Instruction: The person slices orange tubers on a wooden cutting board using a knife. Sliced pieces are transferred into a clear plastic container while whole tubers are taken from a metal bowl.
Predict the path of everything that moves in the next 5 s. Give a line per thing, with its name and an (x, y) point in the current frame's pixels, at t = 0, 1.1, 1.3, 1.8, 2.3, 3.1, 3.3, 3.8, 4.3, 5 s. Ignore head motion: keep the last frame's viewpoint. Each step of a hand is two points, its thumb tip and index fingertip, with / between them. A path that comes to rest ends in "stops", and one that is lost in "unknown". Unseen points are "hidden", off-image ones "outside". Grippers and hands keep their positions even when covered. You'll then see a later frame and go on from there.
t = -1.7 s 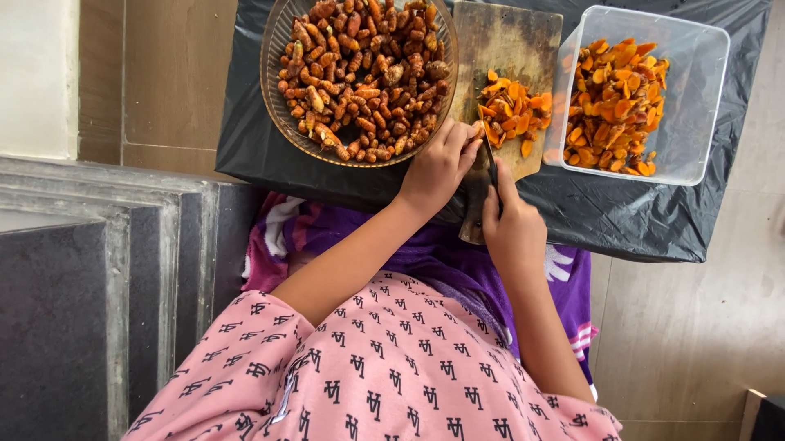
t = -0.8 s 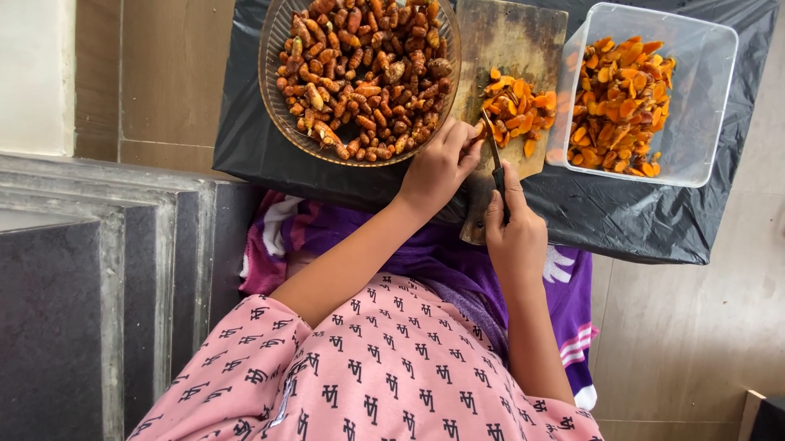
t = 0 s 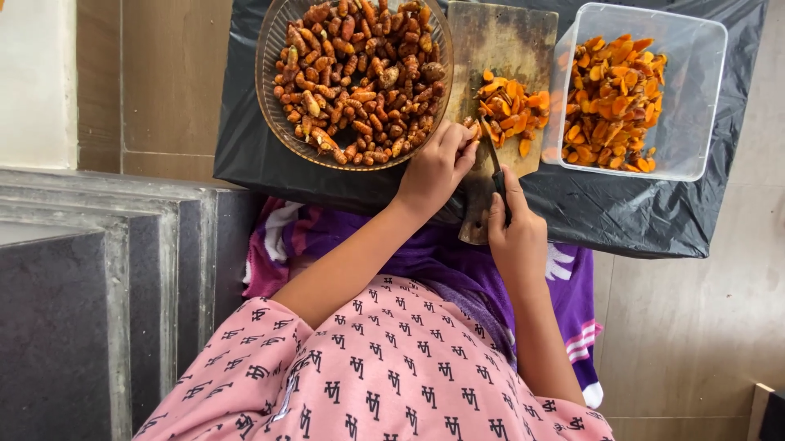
orange tuber: (472, 127) (472, 127) (472, 129) (475, 129) (475, 132) (477, 145) (477, 145) (480, 139) stops
right hand: (498, 197)/(503, 162) (494, 204)/(499, 169) (496, 197)/(501, 162) (497, 198)/(501, 163) (494, 191)/(495, 155) (508, 182)/(506, 152) (516, 184)/(514, 153) (516, 187)/(514, 154) (498, 197)/(505, 156) (502, 201)/(505, 161)

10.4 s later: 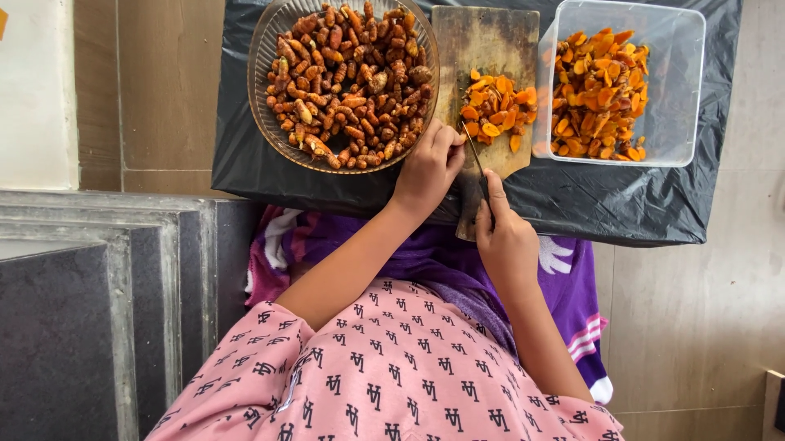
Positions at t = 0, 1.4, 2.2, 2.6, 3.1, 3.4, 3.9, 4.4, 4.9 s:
black-handled knife: (481, 172) (477, 176) (479, 145) (480, 143) (479, 145) (482, 143) (473, 161) (470, 159) (475, 168)
orange tuber: hidden hidden hidden (380, 93) (462, 139) (457, 135) stops
left hand: (462, 139)/(456, 148) (443, 150)/(444, 130) (349, 108)/(348, 105) (375, 103)/(380, 78) (458, 151)/(461, 142) (456, 146)/(455, 139) (457, 142)/(450, 149) stops
right hand: (486, 203)/(488, 165) (486, 202)/(483, 175) (486, 173)/(490, 141) (486, 171)/(490, 136) (484, 170)/(488, 137) (487, 169)/(490, 135) (478, 190)/(479, 157) (479, 186)/(475, 152) (481, 201)/(482, 166)

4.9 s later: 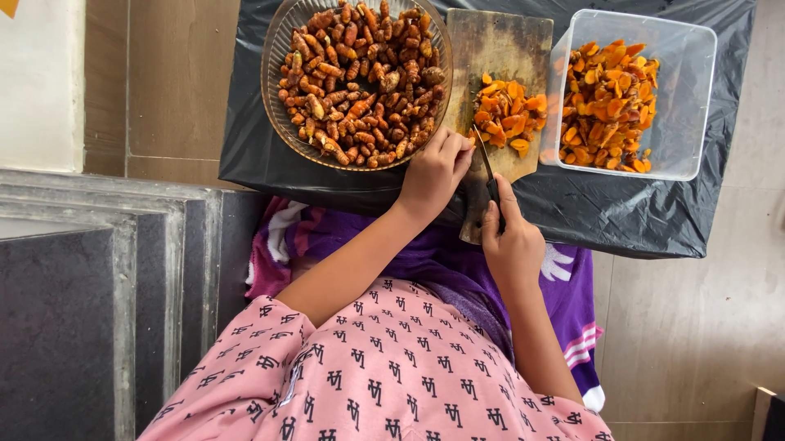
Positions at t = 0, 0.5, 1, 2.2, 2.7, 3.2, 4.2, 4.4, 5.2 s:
black-handled knife: (489, 174) (487, 173) (491, 183) (495, 181) (486, 171) (493, 181) (496, 159) (495, 157) (487, 163)
orange tuber: hidden hidden hidden hidden hidden hidden (354, 51) (352, 57) (403, 90)
left hand: (471, 147)/(464, 154) (471, 146)/(465, 155) (473, 147)/(465, 157) (472, 146)/(463, 156) (471, 146)/(464, 155) (468, 145)/(463, 153) (338, 62)/(344, 44) (355, 69)/(349, 43) (401, 100)/(396, 96)
right hand: (494, 207)/(497, 172) (493, 203)/(493, 167) (496, 213)/(500, 179) (501, 212)/(504, 176) (491, 203)/(494, 168) (500, 206)/(500, 174) (504, 182)/(507, 152) (505, 180)/(508, 150) (499, 184)/(498, 157)

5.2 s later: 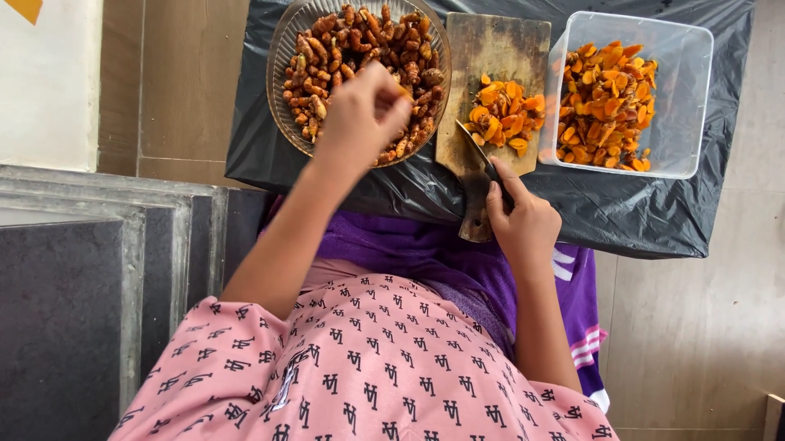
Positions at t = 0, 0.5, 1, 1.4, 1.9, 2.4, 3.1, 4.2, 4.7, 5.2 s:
black-handled knife: (487, 164) (491, 160) (490, 162) (491, 172) (486, 172) (490, 180) (486, 173) (488, 173) stops
orange tuber: (404, 92) (471, 136) (472, 140) (471, 140) (471, 138) (471, 143) stops
left hand: (401, 101)/(397, 98) (476, 147)/(468, 143) (477, 148)/(470, 140) (473, 146)/(466, 150) (473, 147)/(466, 150) (473, 148)/(465, 152) (474, 148)/(467, 154) stops
right hand: (499, 186)/(498, 159) (499, 182)/(498, 155) (498, 186)/(498, 155) (497, 199)/(499, 167) (491, 202)/(494, 167) (495, 210)/(496, 176) (492, 203)/(494, 168) (492, 204)/(494, 169) (495, 213)/(497, 178) (495, 210)/(497, 175)

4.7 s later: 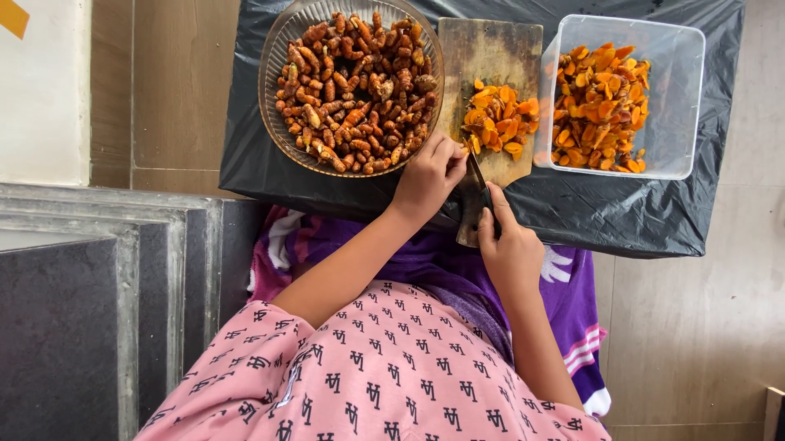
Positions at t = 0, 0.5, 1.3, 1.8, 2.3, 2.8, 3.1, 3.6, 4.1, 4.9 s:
black-handled knife: (483, 185) (482, 181) (497, 183) (491, 189) (491, 160) (493, 158) (493, 159) (493, 156) (488, 164) (485, 171)
orange tuber: hidden hidden hidden hidden hidden hidden (337, 87) (470, 149) (462, 148) (459, 154)
left hand: (464, 153)/(456, 161) (462, 152)/(456, 160) (464, 153)/(458, 157) (455, 145)/(466, 132) (317, 80)/(331, 65) (331, 98)/(336, 69) (337, 101)/(340, 69) (472, 159)/(478, 143) (466, 154)/(463, 141) (465, 163)/(458, 156)
right hand: (489, 214)/(490, 179) (489, 211)/(489, 176) (500, 212)/(503, 180) (494, 215)/(495, 186) (499, 187)/(502, 155) (500, 186)/(505, 155) (500, 187)/(507, 156) (500, 183)/(506, 150) (496, 186)/(498, 155) (492, 196)/(490, 168)

